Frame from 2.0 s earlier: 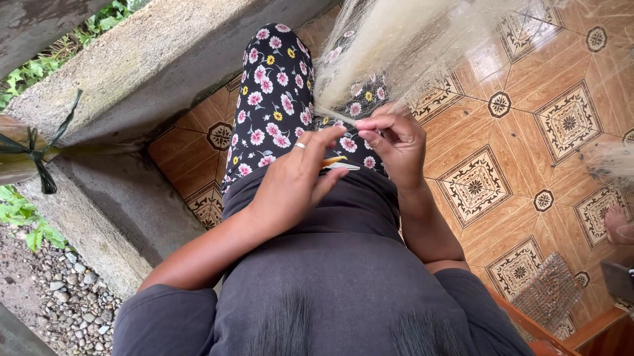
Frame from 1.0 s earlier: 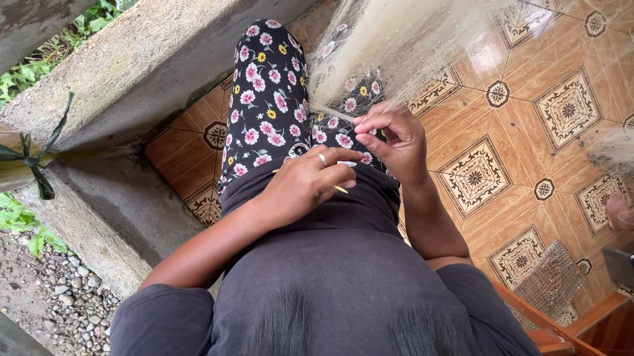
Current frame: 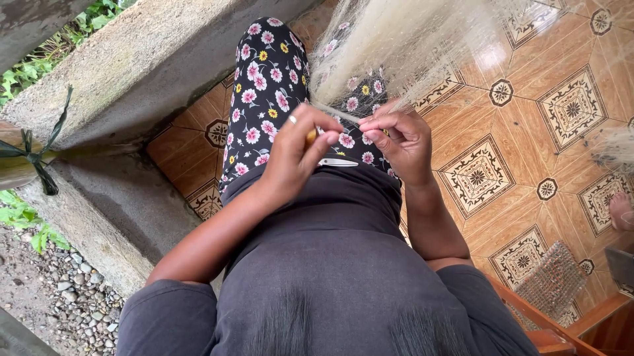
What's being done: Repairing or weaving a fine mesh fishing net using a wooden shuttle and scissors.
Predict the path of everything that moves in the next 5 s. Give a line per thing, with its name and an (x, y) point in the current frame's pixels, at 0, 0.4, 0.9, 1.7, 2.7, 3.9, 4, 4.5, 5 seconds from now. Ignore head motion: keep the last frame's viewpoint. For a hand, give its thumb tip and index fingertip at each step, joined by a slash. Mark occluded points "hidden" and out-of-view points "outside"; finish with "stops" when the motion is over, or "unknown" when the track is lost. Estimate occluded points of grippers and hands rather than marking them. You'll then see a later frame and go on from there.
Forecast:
wooden netting shuttle: (311, 136) (332, 110) (311, 106) (303, 111) (302, 123) (301, 150) (305, 159) (290, 201) (300, 166)
fine mesh fishing net: (391, 47) (388, 52) (382, 55) (374, 57) stops
left hand: (335, 134)/(339, 132) (362, 117)/(360, 110) (338, 108)/(336, 108) (330, 104)/(329, 105) (302, 113)/(314, 116) (328, 152)/(313, 105) (332, 173)/(319, 118) (334, 191)/(335, 190) (324, 150)/(339, 146)
right hand: (370, 131)/(367, 129) (363, 128)/(361, 124) (364, 119)/(361, 114) (350, 116)/(350, 114) (363, 111)/(360, 109) (362, 118)/(361, 115) (362, 117)/(361, 114) (362, 115)/(360, 113) (351, 126)/(350, 124)

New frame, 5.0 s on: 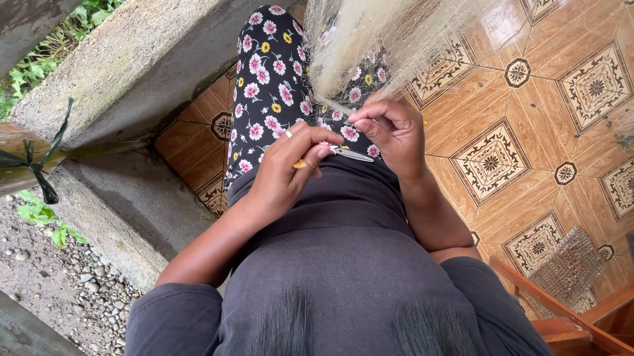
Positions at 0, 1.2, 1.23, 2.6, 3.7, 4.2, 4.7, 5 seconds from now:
wooden netting shuttle: (299, 164) (327, 163) (327, 163) (326, 100) (288, 99) (255, 130) (326, 162) (317, 125)
fine mesh fishing net: (376, 44) (377, 45) (377, 45) (376, 40) (370, 39) (371, 38) (366, 33) (370, 25)
left hand: (324, 146)/(340, 141) (344, 148)/(341, 144) (343, 148)/(340, 145) (366, 111)/(365, 91) (313, 89)/(326, 90) (253, 105)/(268, 97) (304, 169)/(333, 155) (282, 131)/(307, 121)
right hand: (353, 119)/(353, 116) (358, 127)/(355, 122) (358, 127)/(355, 122) (372, 109)/(369, 110) (362, 97)/(359, 100) (368, 98)/(364, 101) (365, 98)/(361, 101) (364, 102)/(358, 104)

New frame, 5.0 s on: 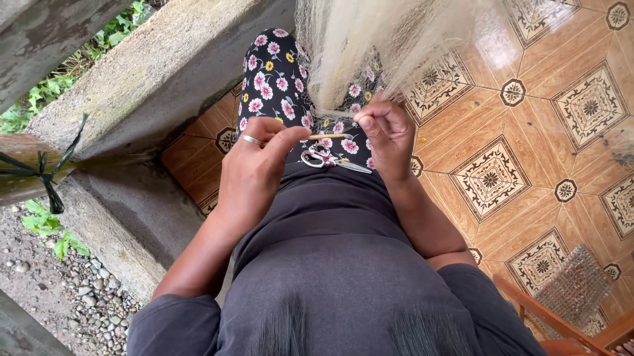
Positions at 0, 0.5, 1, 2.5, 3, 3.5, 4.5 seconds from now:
wooden netting shuttle: (317, 136) (323, 130) (325, 129) (362, 214) (334, 144) (278, 129) (309, 149)
fine mesh fishing net: (367, 47) (370, 45) (369, 45) (377, 36) (370, 50) (371, 51) (365, 55)
left hand: (285, 142)/(309, 132) (301, 136)/(314, 130) (303, 135)/(316, 129) (355, 212)/(364, 195) (309, 136)/(326, 136) (309, 126)/(317, 128) (312, 142)/(327, 152)
right hand: (361, 116)/(356, 118) (356, 127)/(353, 127) (357, 128)/(355, 129) (354, 134)/(348, 137) (359, 130)/(353, 135) (346, 137)/(347, 140) (349, 129)/(349, 134)

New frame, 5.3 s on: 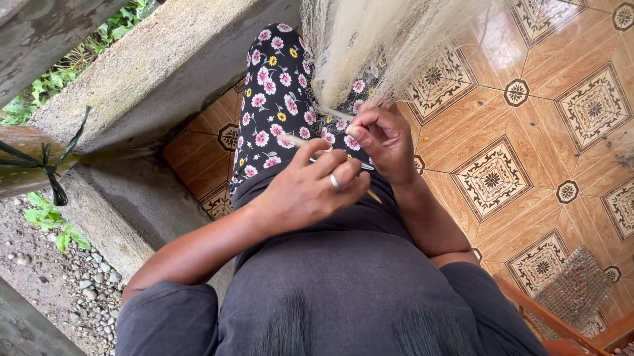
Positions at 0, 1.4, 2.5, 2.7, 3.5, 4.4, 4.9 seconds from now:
wooden netting shuttle: (335, 165) (311, 174) (322, 149) (321, 149) (317, 147) (285, 140) (307, 104)
fine mesh fishing net: (374, 47) (379, 50) (380, 53) (380, 53) (382, 52) (404, 16) (398, 28)
left hand: (357, 174)/(364, 181) (345, 171)/(347, 174) (329, 146)/(330, 146) (328, 146)/(326, 147) (332, 146)/(329, 146) (297, 109)/(311, 113) (334, 106)/(338, 84)
right hand: (350, 130)/(348, 130) (350, 137)/(349, 139) (347, 147)/(345, 147) (348, 149)/(345, 149) (347, 150)/(346, 148) (348, 152)/(352, 151) (357, 138)/(357, 136)

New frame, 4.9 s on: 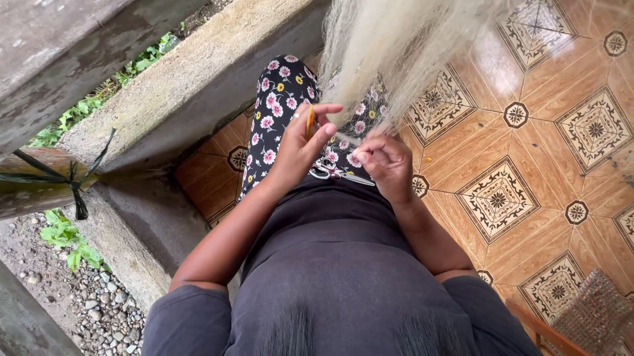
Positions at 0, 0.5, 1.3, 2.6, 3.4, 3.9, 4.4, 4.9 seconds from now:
wooden netting shuttle: (310, 123) (313, 119) (295, 128) (275, 146) (329, 175) (329, 164) (321, 160) (322, 136)
fine mesh fishing net: (391, 55) (386, 62) (373, 74) (375, 67) (382, 65) stops
left hand: (335, 124)/(339, 105) (337, 119)/(338, 123) (315, 123)/(318, 129) (292, 124)/(296, 116) (357, 170)/(360, 180) (353, 172)/(340, 155) (348, 169)/(344, 167) (351, 135)/(351, 140)
right hand: (357, 153)/(357, 151) (370, 139)/(364, 137) (359, 135)/(356, 125) (354, 139)/(352, 136) (347, 151)/(349, 144) stops

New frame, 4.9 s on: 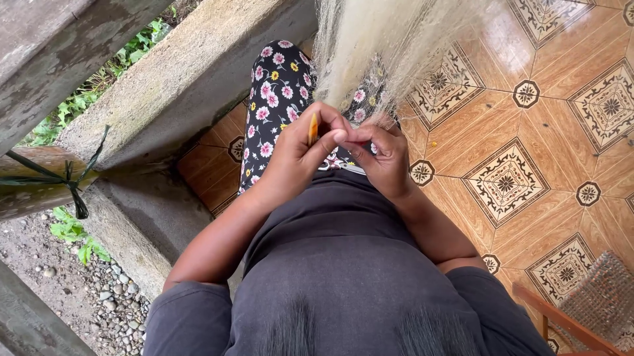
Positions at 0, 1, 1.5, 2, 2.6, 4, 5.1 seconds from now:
wooden netting shuttle: (313, 130) (317, 125) (316, 169) (306, 159) (308, 156) (334, 146) (332, 146)
fine mesh fishing net: (378, 54) (370, 51) (390, 28) (387, 28) (383, 36) (384, 45) (382, 48)
left hand: (344, 128)/(344, 133) (342, 122)/(338, 122) (342, 159)/(340, 156) (331, 153)/(332, 153) (317, 160)/(317, 136) (314, 149)/(328, 144) (317, 145)/(325, 148)
right hand: (341, 142)/(344, 136) (336, 145)/(336, 143) (347, 147)/(341, 140) (353, 143)/(350, 140) (364, 143)/(355, 139) (349, 150)/(349, 144) (345, 154)/(346, 149)

